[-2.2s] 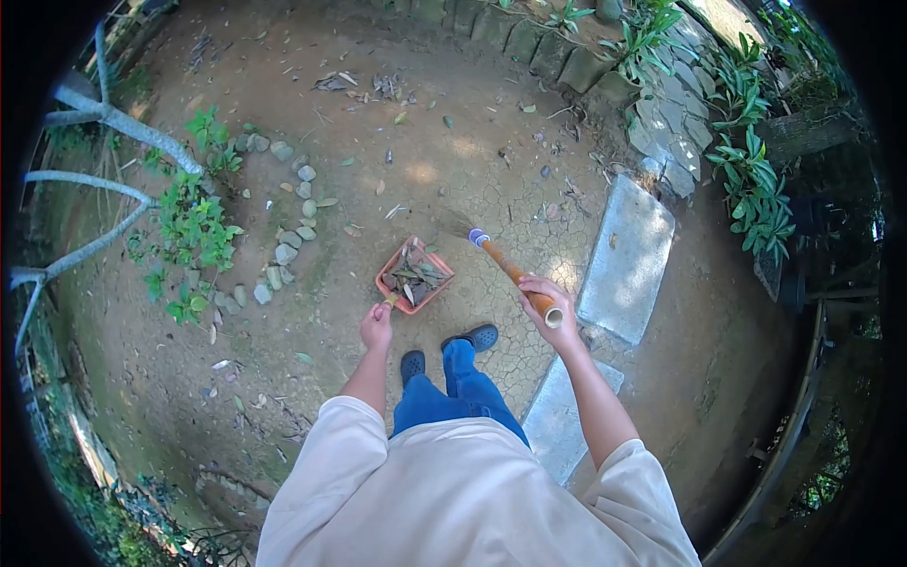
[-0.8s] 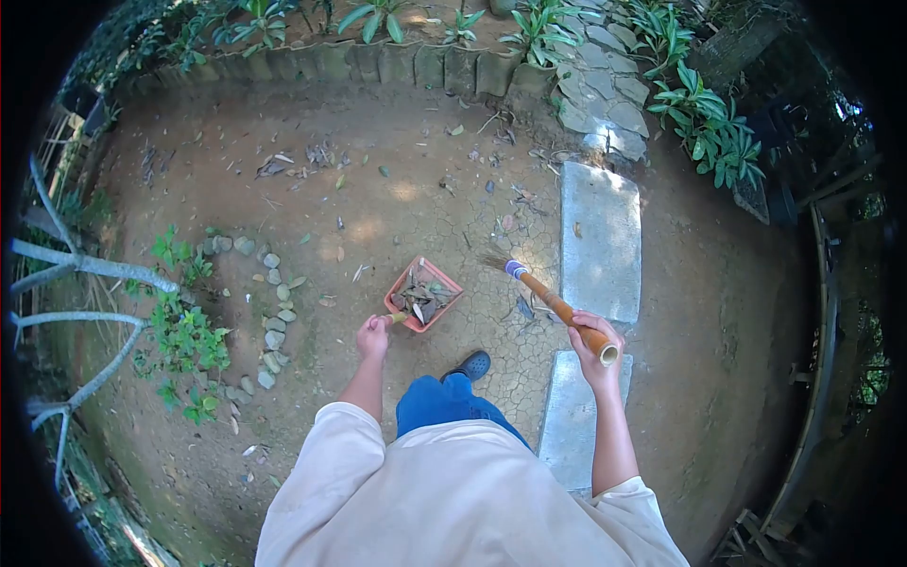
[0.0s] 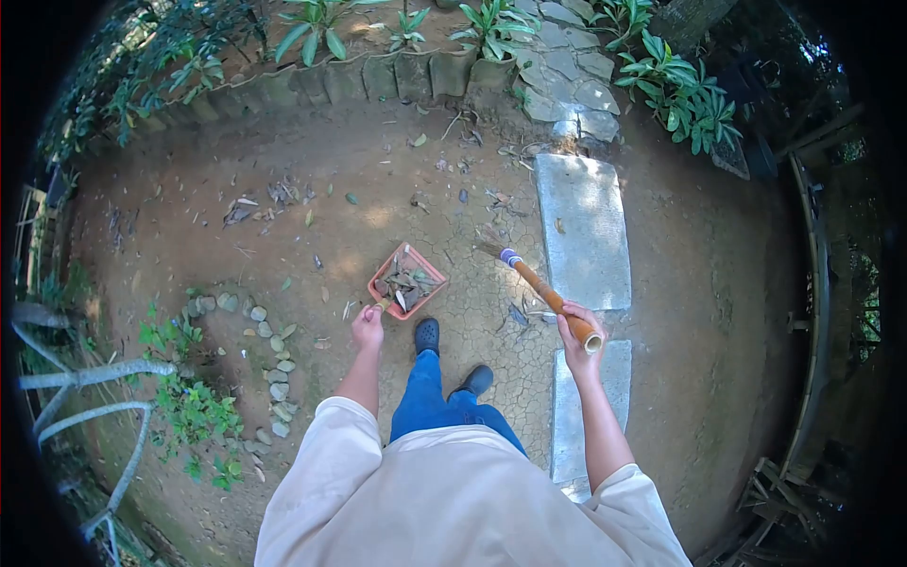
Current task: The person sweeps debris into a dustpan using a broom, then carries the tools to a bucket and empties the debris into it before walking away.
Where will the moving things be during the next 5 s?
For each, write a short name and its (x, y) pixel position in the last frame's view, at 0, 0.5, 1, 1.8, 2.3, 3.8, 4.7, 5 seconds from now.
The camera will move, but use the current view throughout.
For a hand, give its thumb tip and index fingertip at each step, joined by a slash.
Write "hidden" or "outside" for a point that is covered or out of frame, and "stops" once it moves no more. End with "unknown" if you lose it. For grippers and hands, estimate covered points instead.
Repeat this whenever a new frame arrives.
bamboo-handled stick broom: (533, 279) (478, 257) (507, 239) (495, 243) (531, 246) (538, 254) (571, 312) (586, 341)
orange long-handled dustpan: (405, 282) (400, 266) (401, 262) (410, 255) (415, 251) (430, 258) (452, 263) (475, 280)
pile of dry leaves and twigs: (405, 281) (402, 264) (403, 261) (412, 252) (416, 249) (432, 256) (453, 262) (477, 280)
left hand: (377, 306)/(370, 306) (371, 286)/(364, 283) (369, 284)/(363, 280) (380, 275)/(374, 277) (383, 278)/(376, 278) (396, 278)/(386, 276) (408, 281)/(402, 277) (432, 291)/(425, 284)
right hand: (560, 318)/(565, 310) (505, 296)/(506, 286) (536, 286)/(541, 276) (529, 277)/(531, 268) (561, 290)/(566, 280) (551, 292)/(556, 284) (591, 362)/(599, 353) (587, 384)/(594, 377)

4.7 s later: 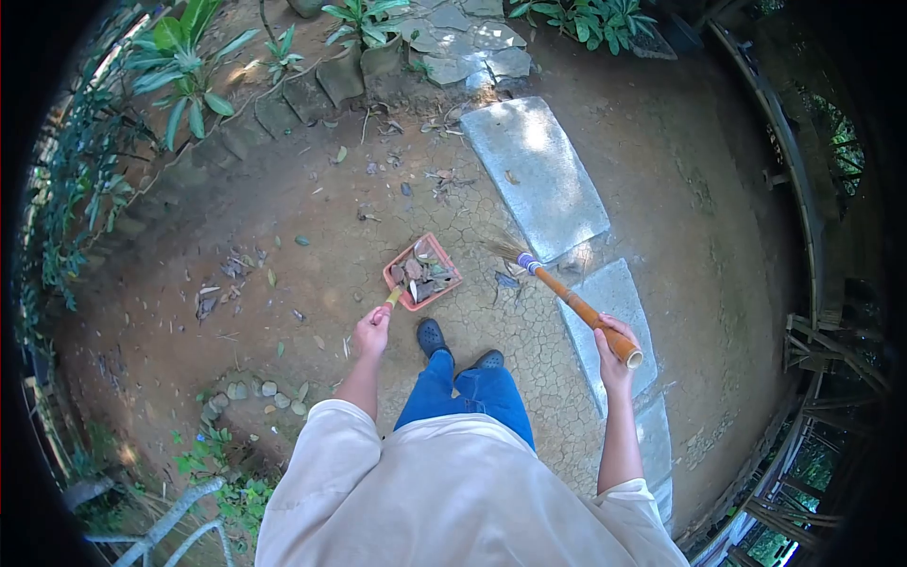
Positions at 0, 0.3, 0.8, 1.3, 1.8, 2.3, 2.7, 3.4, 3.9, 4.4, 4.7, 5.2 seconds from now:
bamboo-handled stick broom: (558, 289) (584, 307) (584, 349) (614, 368) (573, 392) (561, 396) (554, 374) (522, 373) (552, 376) (521, 385) (544, 387) (577, 378)
orange long-handled dustpan: (421, 274) (452, 280) (472, 298) (481, 314) (466, 324) (457, 319) (440, 307) (434, 303) (433, 301) (435, 302) (438, 304) (460, 297)
pile of dry leaves and twigs: (422, 272) (453, 279) (474, 296) (483, 311) (468, 323) (460, 317) (442, 305) (437, 301) (435, 299) (436, 299) (440, 303) (462, 297)
left hand: (388, 312)/(381, 309) (414, 311)/(405, 305) (444, 318)/(433, 312) (445, 333)/(431, 326) (429, 339)/(418, 330) (421, 328)/(410, 322) (401, 319)/(392, 313) (392, 320)/(384, 314) (391, 317)/(383, 312) (398, 318)/(389, 311) (398, 316)/(391, 310) (412, 311)/(402, 305)
right hand: (597, 332)/(603, 321) (600, 349)/(605, 340) (611, 395)/(618, 387) (628, 410)/(635, 403) (576, 428)/(581, 424) (571, 445)/(580, 439) (565, 421)/(574, 415) (546, 424)/(554, 417) (566, 427)/(573, 421) (537, 431)/(545, 422) (561, 441)/(570, 432) (590, 431)/(598, 428)

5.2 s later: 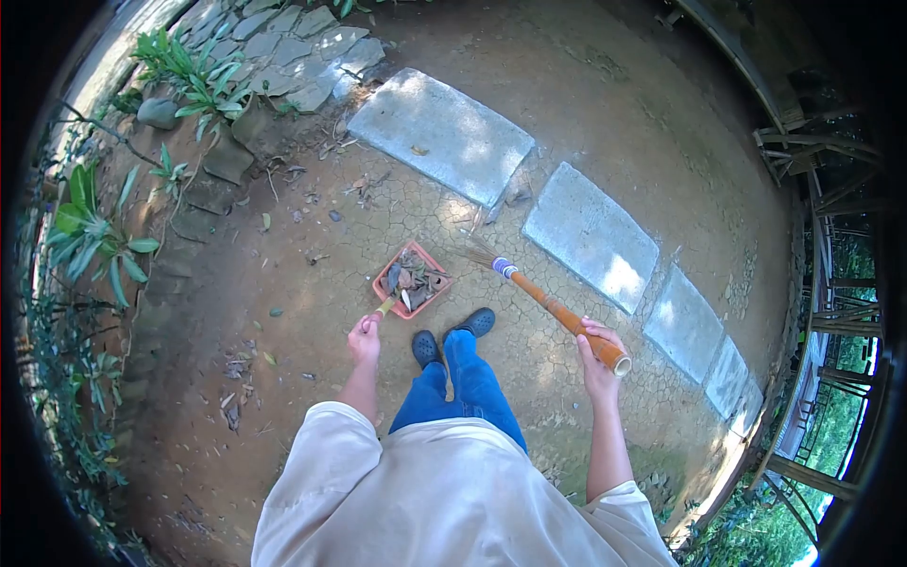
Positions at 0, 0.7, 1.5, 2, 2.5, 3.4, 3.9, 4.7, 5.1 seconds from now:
bamboo-handled stick broom: (536, 293) (569, 216) (551, 213) (534, 231) (574, 225) (585, 192) (594, 207) (560, 217) (574, 211)
orange long-handled dustpan: (411, 281) (442, 239) (438, 238) (436, 237) (446, 232) (468, 219) (469, 216) (455, 229) (450, 228)
pile of dry leaves and twigs: (412, 279) (442, 238) (438, 236) (436, 237) (447, 230) (469, 217) (470, 215) (455, 227) (449, 227)
left hand: (376, 317)/(367, 316) (412, 268)/(402, 266) (409, 265)/(398, 265) (412, 262)/(398, 262) (421, 257)/(409, 255) (444, 241)/(432, 238) (442, 242)/(431, 235) (430, 248)/(417, 248) (413, 255)/(403, 255)
right hand: (581, 338)/(586, 332) (589, 252)/(593, 248) (583, 251)/(588, 245) (572, 263)/(576, 257) (614, 265)/(620, 260) (597, 219)/(601, 215) (629, 243)/(635, 238) (594, 246)/(599, 241) (617, 251)/(624, 246)

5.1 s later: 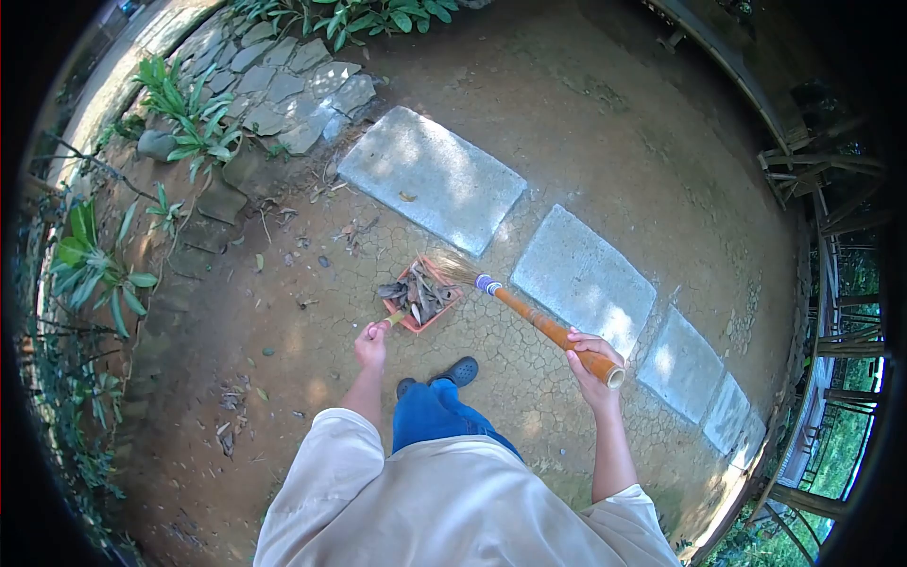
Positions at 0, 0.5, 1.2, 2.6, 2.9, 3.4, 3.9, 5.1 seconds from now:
bamboo-handled stick broom: (523, 309) (507, 284) (427, 145) (361, 184) (354, 174) (357, 169) (345, 194) (314, 209)
orange long-handled dustpan: (419, 296) (395, 282) (364, 251) (335, 275) (338, 275) (337, 290) (333, 291) (322, 300)
pile of dry leaves and twigs: (418, 295) (394, 281) (362, 251) (333, 276) (335, 274) (335, 288) (331, 290) (320, 300)
left hand: (381, 325)/(373, 322) (360, 318)/(354, 316) (354, 286)/(347, 291) (341, 306)/(337, 314) (340, 314)/(337, 322) (339, 324)/(337, 331) (336, 331)/(333, 338) (331, 333)/(331, 342)
right hand: (569, 353)/(575, 349) (558, 324)/(566, 321) (458, 167)/(461, 160) (402, 162)/(402, 156) (404, 153)/(402, 145) (397, 162)/(396, 156) (394, 166)/(393, 160) (350, 173)/(348, 167)

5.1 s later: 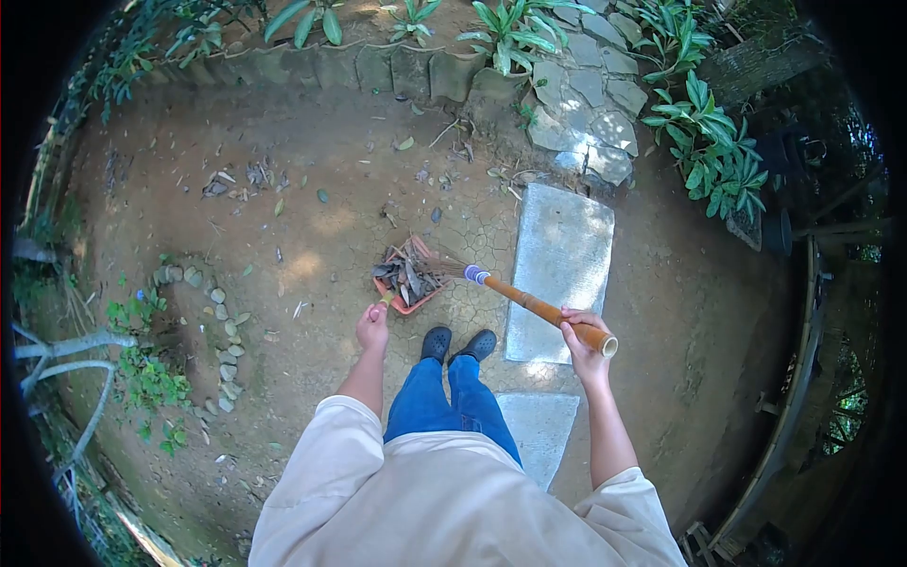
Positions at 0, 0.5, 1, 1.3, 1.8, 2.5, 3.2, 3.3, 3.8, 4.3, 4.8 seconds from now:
bamboo-handled stick broom: (512, 293) (521, 277) (483, 304) (501, 315) (546, 344) (675, 398) (748, 438) (749, 445) (749, 459) (767, 457) (778, 449)
orange long-handled dustpan: (410, 278) (405, 284) (397, 292) (394, 296) (406, 319) (552, 297) (732, 341) (742, 352) (754, 387) (769, 407) (783, 407)
pile of dry leaves and twigs: (408, 275) (405, 280) (396, 289) (393, 292) (406, 316) (553, 296) (733, 340) (742, 351) (755, 386) (770, 406) (783, 406)
left hand: (383, 307)/(373, 305) (370, 322)/(363, 321) (378, 333)/(364, 327) (376, 331)/(362, 322) (379, 317)/(365, 307) (517, 301)/(512, 281) (723, 318)/(728, 305) (736, 327)/(741, 314) (762, 360)/(768, 352) (777, 385)/(781, 378) (790, 389)/(792, 383)
right hand: (563, 325)/(569, 322) (577, 315)/(583, 312) (522, 334)/(526, 331) (554, 352)/(560, 350) (606, 384)/(615, 383) (688, 426)/(699, 426) (745, 453)/(750, 456) (745, 459)/(749, 463) (745, 473)/(747, 477) (764, 466)/(766, 468) (777, 456)/(778, 457)

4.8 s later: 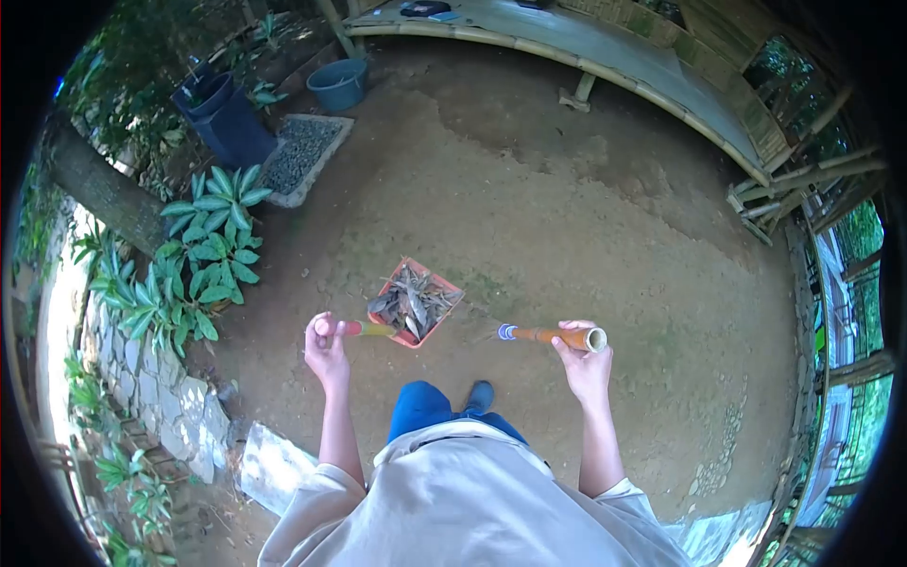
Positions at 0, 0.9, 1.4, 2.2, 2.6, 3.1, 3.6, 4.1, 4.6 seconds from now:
bamboo-handled stick broom: (537, 335) (448, 94) (424, 46) (389, 12) (367, 0) outside outside outside outside
orange long-handled dustpan: (415, 303) (364, 120) (361, 69) (341, 34) (323, 20) (313, 8) (317, 10) (323, 25) (316, 20)
pile of dry leaves and twigs: (414, 301) (367, 133) (361, 81) (342, 44) (325, 30) (314, 18) (323, 20) (327, 32) (327, 32)
left hand: (341, 325)/(326, 316) (336, 136)/(326, 135) (332, 83)/(324, 83) (319, 44)/(312, 44) (306, 29)/(301, 28) (305, 11)/(301, 9) (322, 16)/(323, 13) (323, 34)/(323, 30) (312, 25)/(311, 22)
right hand: (556, 343)/(567, 331) (474, 84)/(480, 75) (442, 41)/(446, 35) (399, 6)/(401, 2) outside outside outside outside outside

